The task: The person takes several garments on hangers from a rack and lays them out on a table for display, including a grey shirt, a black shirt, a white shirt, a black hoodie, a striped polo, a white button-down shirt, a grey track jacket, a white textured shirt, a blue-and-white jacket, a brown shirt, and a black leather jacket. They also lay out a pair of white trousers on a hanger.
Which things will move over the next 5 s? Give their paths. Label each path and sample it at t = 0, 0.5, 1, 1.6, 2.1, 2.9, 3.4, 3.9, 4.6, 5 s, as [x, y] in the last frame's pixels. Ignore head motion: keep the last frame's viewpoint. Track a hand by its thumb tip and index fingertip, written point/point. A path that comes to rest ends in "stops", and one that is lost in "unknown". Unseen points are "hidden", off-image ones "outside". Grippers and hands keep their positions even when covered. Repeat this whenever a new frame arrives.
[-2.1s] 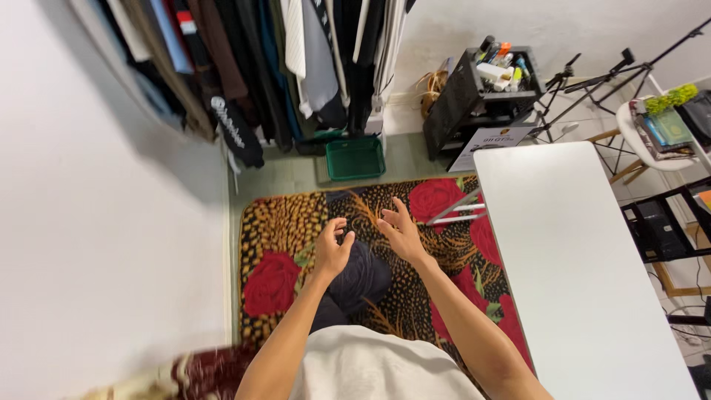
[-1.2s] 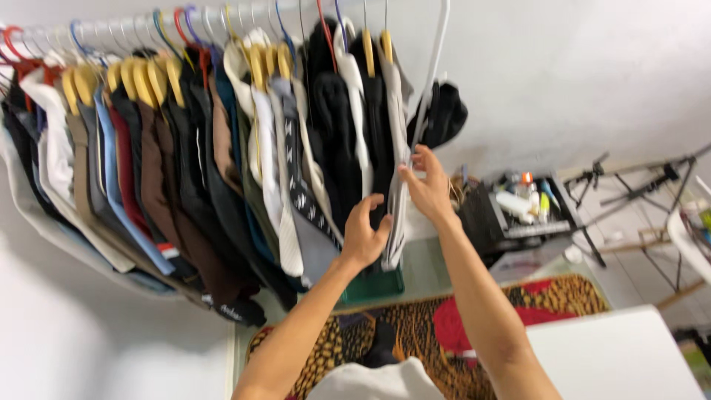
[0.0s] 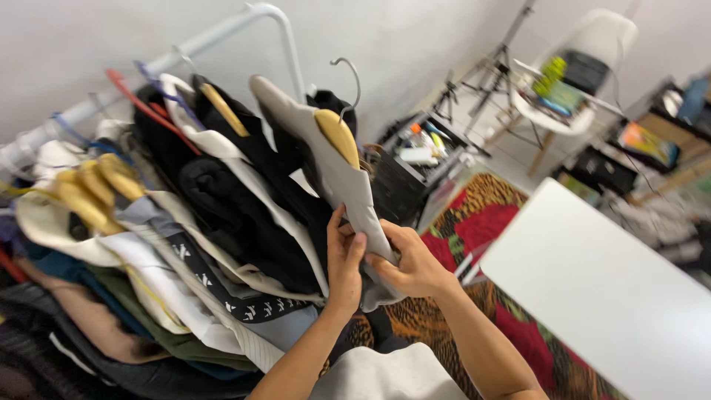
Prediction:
grey button-up shirt on wooden hanger: [339, 183] [406, 291] [519, 398] outside outside outside outside outside outside outside
left hand: [361, 234]/[348, 206] [480, 382]/[440, 324] outside outside outside outside outside/[694, 349] outside [700, 396]/[691, 371] [595, 368]/[578, 345]
right hand: [374, 261]/[358, 233] outside/[439, 366] outside outside outside outside outside outside [708, 399]/outside [609, 371]/[625, 346]

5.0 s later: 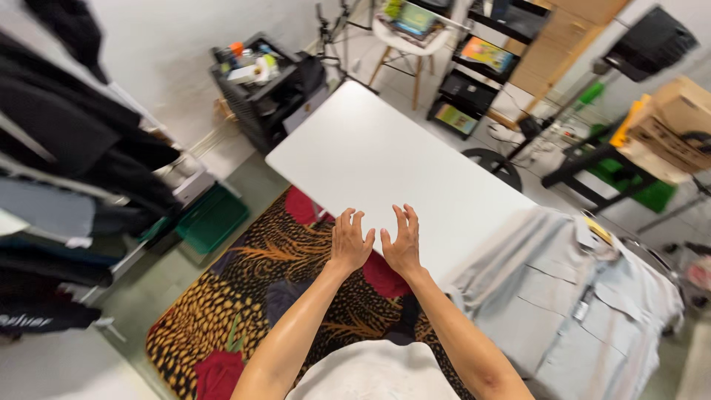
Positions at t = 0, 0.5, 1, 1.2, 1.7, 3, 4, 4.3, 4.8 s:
black polo shirt on wooden hanger: [83, 117] [83, 117] [83, 117] [83, 117] [78, 68] [168, 200] [266, 377] [339, 308] [421, 219]
left hand: [373, 232]/[361, 214] [242, 239]/[222, 235] [110, 170]/[85, 162] [69, 121]/[48, 114] [55, 84]/[30, 68] [164, 237]/[171, 228] [248, 317]/[272, 304] [317, 243]/[316, 228] [402, 164]/[396, 151]
right hand: [382, 232]/[394, 207] [246, 226]/[238, 198] [78, 124]/[63, 98] [1, 54]/outside [11, 34]/[17, 17] [114, 259]/[130, 242] outside [397, 349]/[414, 353] [505, 256]/[526, 261]

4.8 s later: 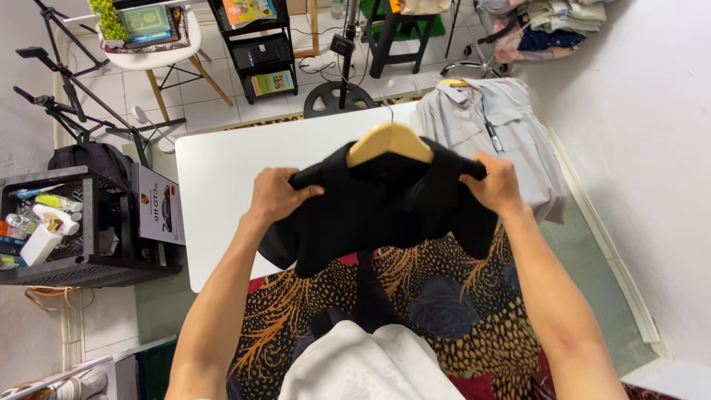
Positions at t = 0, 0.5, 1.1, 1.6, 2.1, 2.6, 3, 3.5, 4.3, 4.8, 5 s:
black polo shirt on wooden hanger: [378, 211] [365, 179] [364, 188] [365, 189] [372, 166] stops
left hand: [323, 191]/[303, 184] [313, 121]/[291, 133] [314, 146]/[295, 150] [316, 151]/[303, 143] [302, 216]/[282, 207] [221, 369]/[187, 383] outside outside outside outside outside
right hand: [455, 174]/[469, 163] [400, 107]/[413, 99] [384, 126]/[391, 125] [374, 132]/[374, 118] [315, 223]/[307, 198] [234, 362]/[201, 342] outside outside outside outside outside/[156, 399]

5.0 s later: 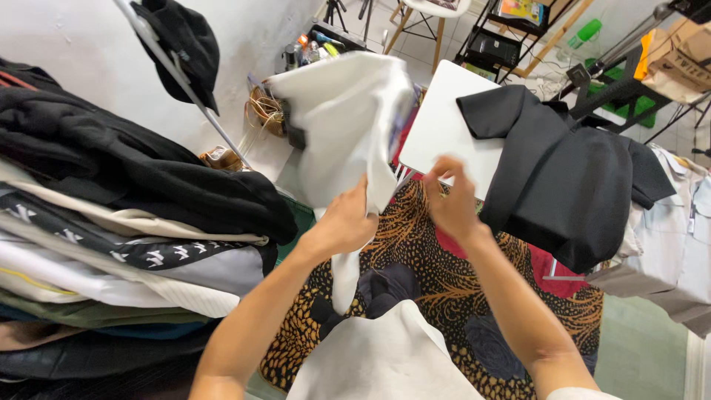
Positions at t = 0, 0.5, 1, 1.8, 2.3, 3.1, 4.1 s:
white polo shirt on purple hanger: [344, 139] [414, 226] [456, 173] [445, 128] [451, 130] [482, 132] [482, 132]
left hand: [369, 213]/[373, 178] [377, 185]/[403, 177] [411, 130]/[410, 126] [415, 70]/[403, 72] [408, 81]/[396, 79] [444, 154]/[446, 142] [302, 218]/[289, 209]
right hand: [424, 173]/[438, 162] [501, 187]/[502, 181] [536, 156]/[535, 161] [491, 90]/[497, 96] [485, 102]/[487, 99] [491, 154]/[497, 142] [318, 199]/[324, 197]

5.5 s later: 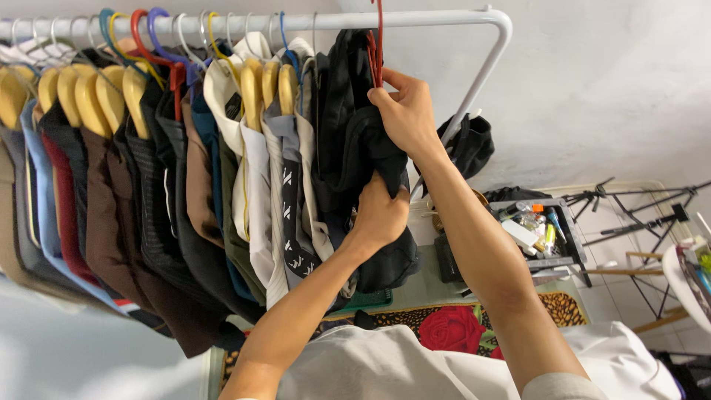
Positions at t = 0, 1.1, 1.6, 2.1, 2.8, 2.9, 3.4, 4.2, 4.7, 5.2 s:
black hoodie on red hanger: [367, 161] [320, 398] outside outside outside outside outside outside outside outside
left hand: [402, 185]/[394, 163] outside/[321, 377] outside outside outside outside outside outside outside outside
right hand: [377, 94]/[372, 73] [430, 376]/[472, 360] outside outside outside outside outside outside outside outside

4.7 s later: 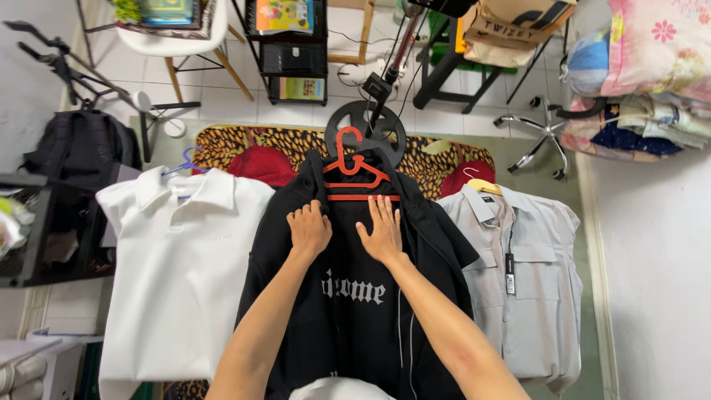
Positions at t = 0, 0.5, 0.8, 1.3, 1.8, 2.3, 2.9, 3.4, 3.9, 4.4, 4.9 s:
left hand: [324, 216]/[318, 206] [301, 291]/[298, 281] outside/[202, 395] outside outside outside outside outside outside outside outside
right hand: [359, 224]/[373, 195] [317, 298]/[316, 262] [237, 396]/[218, 361] outside outside outside unknown

